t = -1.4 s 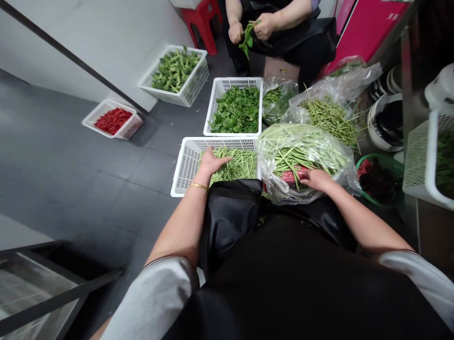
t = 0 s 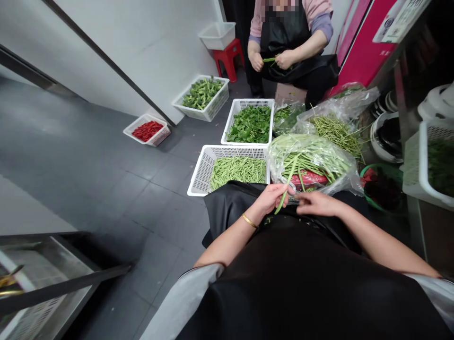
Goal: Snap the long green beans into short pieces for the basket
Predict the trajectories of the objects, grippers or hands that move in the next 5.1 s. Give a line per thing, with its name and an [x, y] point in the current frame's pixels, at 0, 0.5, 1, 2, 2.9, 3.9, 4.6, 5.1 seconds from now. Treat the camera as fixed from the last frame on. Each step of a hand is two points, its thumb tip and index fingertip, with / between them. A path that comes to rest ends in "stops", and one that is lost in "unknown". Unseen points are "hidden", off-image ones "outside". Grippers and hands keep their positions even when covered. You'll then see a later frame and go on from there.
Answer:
long green bean: [286, 192] [286, 192] [292, 196] [301, 171] [295, 193] [295, 192] hidden hidden
bunch of green bean pieces: hidden hidden hidden hidden hidden hidden [245, 184] [232, 175]
left hand: [289, 184]/[292, 191] [283, 174]/[282, 181] [299, 198]/[289, 203] [300, 188]/[297, 186] [290, 201]/[288, 206] [303, 192]/[296, 196] [250, 172]/[253, 179] [236, 169]/[239, 176]
right hand: [298, 207]/[295, 203] [294, 187]/[294, 190] [298, 199]/[301, 208] [299, 169]/[303, 173] [299, 200]/[294, 197] [294, 197]/[299, 203] [278, 209]/[278, 209] unknown

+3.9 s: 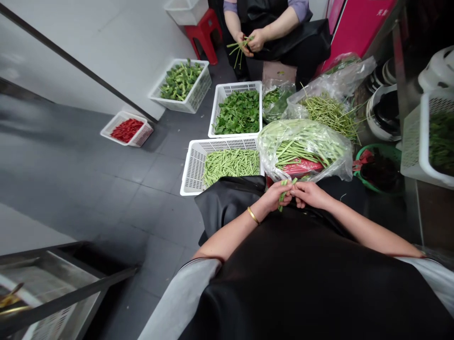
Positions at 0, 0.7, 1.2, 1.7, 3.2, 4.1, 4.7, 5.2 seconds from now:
bunch of green bean pieces: hidden [234, 184] [221, 174] [239, 176] [274, 199] [282, 193] [276, 190] [280, 185]
long green bean: hidden hidden hidden hidden hidden [292, 183] [308, 186] [293, 189]
left hand: [297, 187]/[291, 191] [239, 171]/[243, 177] [225, 167]/[229, 174] [248, 175]/[250, 178] [288, 189]/[289, 188] [296, 181]/[292, 185] [286, 176]/[284, 181] [295, 178]/[289, 182]
right hand: [289, 192]/[294, 197] [276, 202]/[275, 202] unknown

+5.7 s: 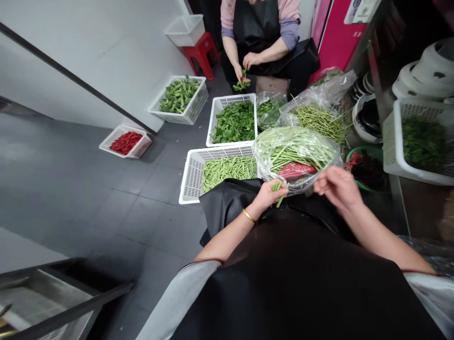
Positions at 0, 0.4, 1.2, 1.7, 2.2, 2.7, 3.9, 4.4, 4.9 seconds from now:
bunch of green bean pieces: [277, 192] [287, 201] [269, 189] [269, 188] [273, 198] [269, 190] [270, 192] [275, 191] [275, 203]
long green bean: hidden hidden hidden [280, 184] [289, 184] [289, 185] hidden hidden hidden
long green bean: hidden hidden hidden hidden hidden hidden hidden [279, 180] [284, 189]
left hand: [292, 191]/[285, 191] [296, 207]/[290, 209] [281, 181]/[281, 181] [278, 175]/[274, 182] [287, 194]/[290, 197] [280, 181]/[276, 186] [277, 183]/[280, 181] [285, 182]/[283, 184] [283, 195]/[285, 198]
right hand: [313, 177]/[307, 182] [296, 207]/[300, 212] [300, 170]/[303, 170] [291, 191]/[291, 193] [297, 205]/[299, 204] [282, 195]/[286, 199] [299, 164]/[301, 164] [292, 197]/[296, 204] [291, 207]/[293, 210]

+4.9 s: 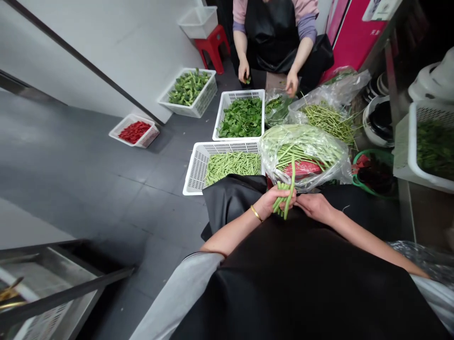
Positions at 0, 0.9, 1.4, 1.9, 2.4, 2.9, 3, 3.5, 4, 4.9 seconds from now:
bunch of green bean pieces: [281, 199] [281, 192] [288, 187] [291, 190] [271, 176] [279, 191] [278, 189] [273, 186] [277, 185] [289, 190]
long green bean: [292, 186] [305, 192] [302, 178] [303, 183] hidden hidden hidden hidden hidden hidden
long green bean: hidden hidden hidden hidden hidden [290, 187] [287, 188] [275, 175] [282, 173] [301, 190]
left hand: [290, 192]/[291, 196] [289, 196]/[289, 194] [298, 191]/[293, 190] [298, 195]/[292, 193] [274, 170]/[277, 168] [292, 183]/[288, 185] [291, 182]/[287, 183] [284, 178]/[280, 177] [286, 180]/[287, 180] [298, 198]/[295, 195]
right hand: [296, 205]/[298, 209] [304, 208]/[308, 210] [301, 179]/[303, 186] [299, 183]/[303, 190] [316, 173]/[319, 172] [291, 190]/[290, 195] [289, 193]/[289, 198] [290, 196]/[295, 204] [307, 174]/[307, 182] [300, 196]/[302, 196]

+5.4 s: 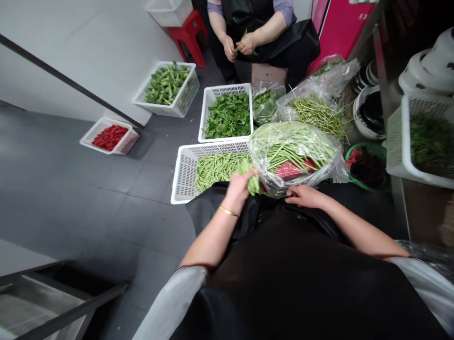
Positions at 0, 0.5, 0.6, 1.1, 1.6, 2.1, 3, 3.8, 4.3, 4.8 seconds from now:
long green bean: hidden hidden hidden hidden [281, 179] [278, 188] [281, 189] hidden hidden hidden
bunch of green bean pieces: hidden hidden hidden hidden hidden hidden hidden [260, 188] [269, 192] [265, 196]
long green bean: hidden hidden hidden hidden hidden hidden hidden hidden [289, 168] [274, 189]
left hand: [259, 170]/[254, 167] [245, 161]/[244, 158] [267, 176]/[266, 174] [296, 202]/[292, 201] [287, 183]/[284, 185] [281, 182]/[280, 187] [284, 185]/[279, 187] [266, 175]/[262, 181] [283, 184]/[279, 188] [278, 186]/[273, 190]
right hand: [288, 189]/[289, 191] [306, 163]/[308, 162] [304, 163]/[307, 163] [302, 169]/[305, 168] [289, 189]/[289, 188] [286, 199]/[290, 204] [277, 200]/[284, 203] [292, 186]/[297, 185] [294, 181]/[296, 182] [286, 199]/[291, 203]

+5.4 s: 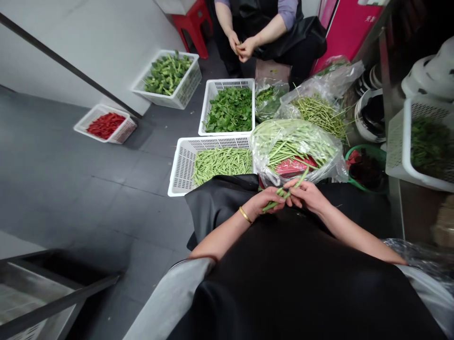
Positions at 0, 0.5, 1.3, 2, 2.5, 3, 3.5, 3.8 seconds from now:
bunch of green bean pieces: [276, 199] [275, 187] [263, 183] [273, 189] [262, 182] [267, 190] [266, 193] [276, 185]
long green bean: [298, 182] [280, 193] hidden hidden hidden hidden hidden hidden
long green bean: hidden hidden hidden [284, 188] [269, 177] [275, 190] [292, 188] [282, 191]
left hand: [285, 201]/[288, 204] [285, 186]/[277, 189] [268, 173]/[270, 177] [288, 189]/[284, 190] [276, 181]/[273, 181] [276, 182]/[279, 186] [272, 180]/[271, 186] [286, 191]/[279, 190]
right hand: [292, 189]/[287, 189] [276, 206]/[282, 205] [302, 173]/[307, 171] [281, 195]/[290, 202] [281, 206]/[286, 214] [281, 205]/[284, 210] [280, 187]/[281, 188] [274, 201]/[282, 206]

